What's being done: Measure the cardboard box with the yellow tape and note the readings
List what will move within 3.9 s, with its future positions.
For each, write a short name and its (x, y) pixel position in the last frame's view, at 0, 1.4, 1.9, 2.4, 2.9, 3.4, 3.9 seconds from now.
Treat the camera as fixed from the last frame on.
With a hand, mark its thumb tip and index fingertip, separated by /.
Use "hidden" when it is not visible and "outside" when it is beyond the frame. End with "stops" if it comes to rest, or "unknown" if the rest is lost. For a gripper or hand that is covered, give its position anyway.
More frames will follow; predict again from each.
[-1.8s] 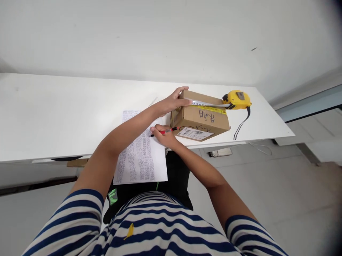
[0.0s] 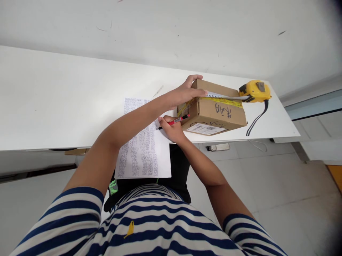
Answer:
yellow tape measure: (255, 91) (257, 88) (266, 85) (258, 85) (266, 95) (281, 150) (244, 124)
red and black pen: (174, 122) (174, 122) (153, 128) stops
left hand: (206, 94)/(204, 79) (206, 92)/(202, 78) (210, 90)/(202, 77) (209, 93)/(192, 95) (204, 88)/(191, 93) (222, 47)/(215, 58) (224, 75)/(210, 81)
right hand: (158, 117)/(166, 128) (159, 117)/(168, 128) (169, 123)/(158, 119) (255, 82)/(253, 80) (255, 101)/(273, 82) (248, 140)/(333, 153) (228, 118)/(266, 113)

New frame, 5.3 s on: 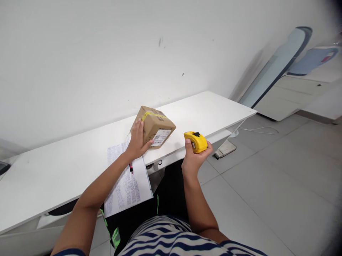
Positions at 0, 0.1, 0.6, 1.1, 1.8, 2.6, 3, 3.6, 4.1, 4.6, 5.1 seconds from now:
yellow tape measure: (196, 142) (196, 141) (167, 143) (179, 99) (178, 107) (169, 135) (169, 132) (126, 143) (121, 138) (121, 138) (124, 138)
red and black pen: (131, 166) (131, 166) (131, 166) (131, 166) (131, 166) (131, 166) (131, 166) (131, 166) (131, 166) (144, 153) (143, 150)
left hand: (155, 140)/(145, 119) (152, 145)/(138, 126) (148, 138)/(146, 133) (145, 123)/(135, 133) (153, 121)/(146, 128) (155, 108)/(151, 113) (155, 106)/(151, 111) (120, 135)/(127, 136) (124, 134)/(118, 135) (124, 135)/(119, 136) (129, 136)/(123, 135)
right hand: (188, 138)/(203, 141) (187, 139)/(202, 141) (159, 148)/(173, 140) (176, 110)/(176, 94) (177, 112)/(177, 98) (163, 134)/(163, 124) (161, 132)/(164, 120) (126, 150)/(127, 131) (134, 157)/(132, 161) (132, 158)/(137, 156) (135, 156)/(137, 157)

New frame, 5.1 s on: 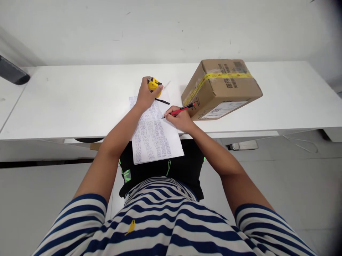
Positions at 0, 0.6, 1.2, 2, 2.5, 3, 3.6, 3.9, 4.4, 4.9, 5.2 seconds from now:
yellow tape measure: (155, 86) (156, 86) (156, 86) (154, 86) (153, 87) (148, 79) (268, 93) (313, 60) (282, 54) (286, 59) (282, 65)
red and black pen: (178, 111) (178, 112) (179, 111) (179, 112) (179, 111) (168, 106) stops
left hand: (163, 85)/(153, 81) (162, 85)/(153, 81) (163, 85)/(154, 80) (161, 87)/(152, 83) (161, 87)/(151, 84) (158, 77)/(145, 71) (262, 103)/(241, 84) (253, 70)/(225, 80) (210, 69)/(193, 88) (215, 65)/(195, 89) (202, 62)/(193, 75)
right hand: (165, 115)/(166, 117) (165, 116)/(165, 118) (166, 115)/(167, 117) (165, 116)/(167, 118) (166, 116)/(168, 117) (164, 110)/(160, 98) (258, 96)/(314, 68) (318, 59)/(341, 25) (280, 46)/(285, 37) (278, 53)/(285, 41) (268, 74)/(289, 45)

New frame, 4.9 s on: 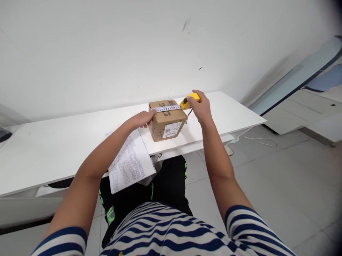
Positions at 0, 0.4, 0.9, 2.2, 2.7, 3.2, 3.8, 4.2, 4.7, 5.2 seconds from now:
cardboard box with yellow tape: (167, 120) (165, 120) (159, 117) (159, 117) (156, 114) (169, 124) stops
yellow tape measure: (190, 101) (190, 104) (169, 132) (169, 120) (190, 130) (189, 138) (187, 132) (209, 107) (196, 107) (199, 106)
left hand: (156, 109)/(150, 123) (150, 108)/(147, 115) (169, 89)/(167, 96) (170, 96)/(170, 96) (155, 104)/(150, 97) (146, 120)/(148, 118) (185, 134)/(170, 140) (154, 108)/(147, 115) (161, 117)/(151, 126) (142, 104)/(139, 115)
right hand: (187, 98)/(190, 92) (186, 109)/(191, 94) (160, 130)/(161, 123) (162, 123)/(177, 112) (196, 131)/(190, 130) (197, 137)/(189, 135) (174, 143)/(191, 123) (204, 113)/(205, 101) (193, 111)/(190, 106) (193, 117)/(199, 99)

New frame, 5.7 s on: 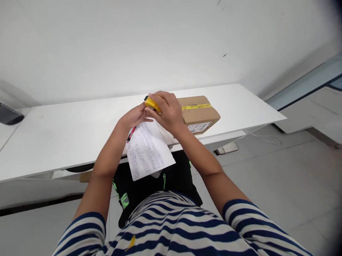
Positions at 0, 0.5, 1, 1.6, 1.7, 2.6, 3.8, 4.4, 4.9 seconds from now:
yellow tape measure: (153, 105) (130, 106) (131, 112) (127, 112) (127, 112) (131, 111) (132, 112) (131, 112) (128, 114)
red and black pen: (131, 134) (131, 134) (145, 141) (165, 132) (165, 130) stops
left hand: (152, 99)/(155, 109) (119, 98)/(132, 104) (124, 105)/(135, 108) (120, 106)/(132, 108) (120, 106)/(132, 107) (122, 106)/(134, 108) (123, 106)/(135, 107) (122, 105)/(133, 107) (119, 104)/(132, 106)
right hand: (146, 107)/(145, 94) (146, 126)/(136, 124) (151, 133)/(142, 132) (155, 130)/(156, 135) (156, 127)/(157, 136) (154, 131)/(160, 138) (156, 130)/(163, 136) stops

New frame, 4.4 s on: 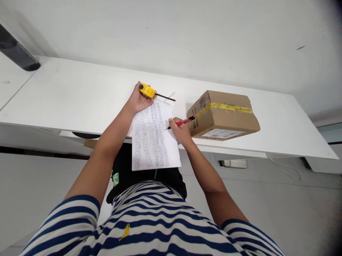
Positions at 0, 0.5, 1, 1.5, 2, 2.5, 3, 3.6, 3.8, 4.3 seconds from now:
yellow tape measure: (148, 91) (144, 92) (140, 91) (139, 85) (167, 91) (179, 99) (180, 99) (242, 128) (245, 131) (285, 122)
red and black pen: (181, 123) (180, 124) (181, 124) (159, 114) stops
left hand: (140, 79)/(152, 85) (137, 76)/(150, 83) (133, 78)/(147, 86) (128, 62)/(147, 75) (175, 74)/(171, 80) (190, 94)/(176, 85) (192, 88)/(181, 82) (247, 116)/(224, 126) (256, 121)/(225, 123) (294, 116)/(234, 129)
right hand: (169, 120)/(178, 128) (168, 121)/(177, 129) (169, 118)/(171, 126) (162, 119)/(162, 107) (174, 119)/(173, 106) (190, 111)/(187, 111) (174, 121)/(194, 97) (259, 139)/(261, 108) (259, 143)/(255, 111) (261, 131)/(303, 100)

